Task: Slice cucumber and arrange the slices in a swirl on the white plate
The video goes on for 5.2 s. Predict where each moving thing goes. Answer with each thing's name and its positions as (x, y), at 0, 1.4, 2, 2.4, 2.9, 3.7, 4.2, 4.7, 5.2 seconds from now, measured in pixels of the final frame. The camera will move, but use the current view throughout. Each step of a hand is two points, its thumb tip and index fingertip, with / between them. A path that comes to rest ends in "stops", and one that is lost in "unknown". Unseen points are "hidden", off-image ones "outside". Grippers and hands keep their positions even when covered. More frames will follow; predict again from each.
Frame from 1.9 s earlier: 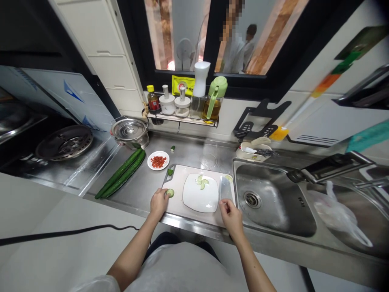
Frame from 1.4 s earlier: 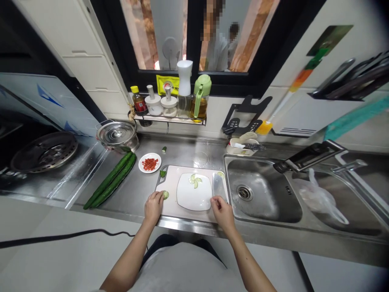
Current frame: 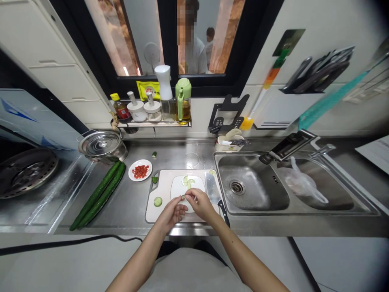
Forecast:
thin cucumber slice: (183, 197) (183, 197) (196, 194) stops
left hand: (181, 195)/(184, 200) (187, 197)/(182, 186) (198, 194)/(196, 185) (197, 192)/(197, 183) (197, 191)/(196, 182) (195, 191)/(195, 188) (195, 189)/(195, 188) stops
right hand: (187, 196)/(186, 198) (189, 200)/(188, 203) (201, 196)/(199, 199) (201, 194)/(200, 195) (201, 193)/(200, 194) (201, 196)/(199, 194) (201, 195)/(198, 194) (200, 195)/(198, 194) (208, 192)/(206, 190)

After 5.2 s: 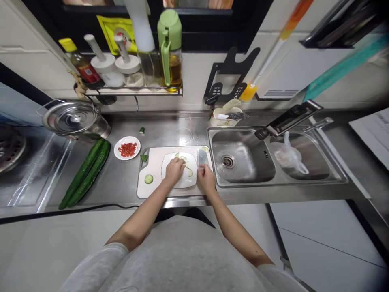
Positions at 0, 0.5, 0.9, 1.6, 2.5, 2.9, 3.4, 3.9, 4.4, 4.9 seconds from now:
thin cucumber slice: hidden hidden (148, 178) (148, 178) (148, 178) (162, 179) (167, 182) stops
left hand: (184, 165)/(185, 164) (187, 168)/(186, 167) (174, 163)/(174, 160) (141, 177)/(141, 175) (146, 178)/(146, 177) (161, 178)/(158, 176) (168, 182)/(165, 179) (166, 182)/(165, 177) (166, 177)/(170, 181) (169, 182)/(168, 181)
right hand: (200, 169)/(199, 166) (194, 171)/(196, 172) (200, 169)/(202, 170) (203, 168)/(203, 168) (199, 171)/(200, 171) (174, 177)/(173, 173) (170, 180)/(170, 181) (172, 178)/(171, 179) (172, 180)/(171, 181) (172, 180)/(173, 182)

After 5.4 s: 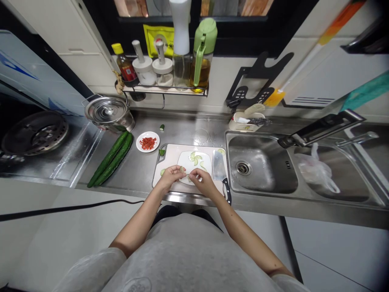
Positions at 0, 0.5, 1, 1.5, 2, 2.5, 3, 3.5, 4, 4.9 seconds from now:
thin cucumber slice: (187, 176) (190, 175) (200, 165) (204, 166) (204, 166) (206, 167) stops
left hand: (188, 174)/(185, 171) (192, 172)/(188, 166) (202, 168)/(198, 161) (202, 169)/(201, 165) (202, 168)/(201, 166) (202, 167)/(202, 167) (203, 167)/(202, 167) (198, 164)/(197, 164) (204, 166)/(200, 167) (161, 164)/(159, 165)
right hand: (190, 175)/(190, 177) (193, 173)/(195, 176) (204, 166)/(203, 168) (207, 167)/(205, 167) (208, 165)/(206, 166) (209, 164)/(208, 164) (212, 166)/(211, 166) (216, 167)/(215, 167) (212, 168)/(214, 169) (242, 163)/(242, 164)

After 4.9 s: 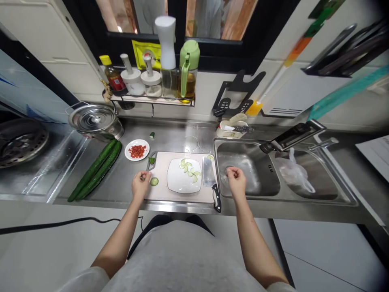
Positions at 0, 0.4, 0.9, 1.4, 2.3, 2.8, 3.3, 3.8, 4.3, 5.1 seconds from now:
thin cucumber slice: (154, 181) (154, 181) (154, 181) (154, 180) (154, 181) (164, 180) (174, 180) (176, 181) (178, 181) (181, 182)
left hand: (150, 172)/(149, 173) (148, 178)/(147, 178) (151, 182)/(148, 179) (154, 181)/(151, 178) (154, 182)/(152, 180) (164, 179)/(162, 177) (170, 175)/(170, 183) (177, 180)/(174, 183) (179, 180)/(176, 182) (182, 183)/(181, 177)
right hand: (228, 169)/(229, 170) (225, 171)/(226, 171) (224, 173)/(225, 173) (217, 176)/(218, 176) (213, 177)/(214, 177) (184, 181)/(184, 177) (178, 179)/(178, 181) (179, 182)/(178, 183) (181, 182)/(181, 184) (185, 185)/(185, 188)

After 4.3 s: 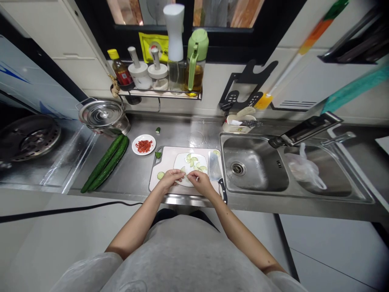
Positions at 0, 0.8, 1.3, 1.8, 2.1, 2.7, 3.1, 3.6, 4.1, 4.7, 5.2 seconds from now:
left hand: (186, 173)/(184, 175) (188, 178)/(188, 172) (187, 177)/(188, 172) (187, 176)/(188, 175) (187, 176)/(188, 175) (186, 177)/(188, 175) (186, 177)/(188, 175) (186, 177)/(188, 175) (169, 172)/(169, 168) (162, 174)/(160, 173) (168, 172)/(165, 171)
right hand: (189, 176)/(188, 178) (192, 179)/(191, 182) (193, 180)/(191, 179) (192, 181)/(191, 179) (192, 181)/(191, 180) (192, 181)/(191, 180) (192, 181)/(191, 178) (191, 181)/(190, 179) (197, 178)/(195, 175) (199, 176)/(196, 174) (193, 173)/(191, 173)

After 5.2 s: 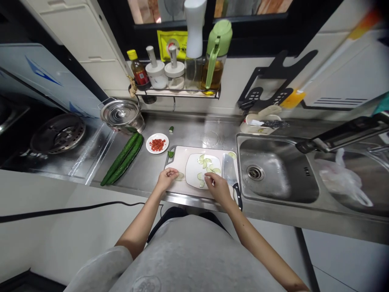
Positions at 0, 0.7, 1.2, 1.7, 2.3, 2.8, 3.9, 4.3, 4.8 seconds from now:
thin cucumber slice: (180, 176) (195, 176) (196, 175) (197, 175) (197, 173) (197, 173) (199, 177) (202, 175) (202, 175)
left hand: (180, 173)/(178, 172) (195, 173)/(192, 173) (196, 170)/(196, 171) (197, 174)/(194, 167) (199, 172)/(193, 165) (199, 173)/(192, 166) (200, 175)/(193, 165) (202, 182)/(200, 171) (199, 181)/(202, 178)
right hand: (207, 177)/(204, 175) (199, 176)/(197, 179) (200, 176)/(197, 177) (200, 177)/(198, 178) (201, 176)/(199, 177) (199, 177)/(198, 180) (201, 178)/(202, 180) (202, 177)/(206, 181) (202, 178)/(206, 181)

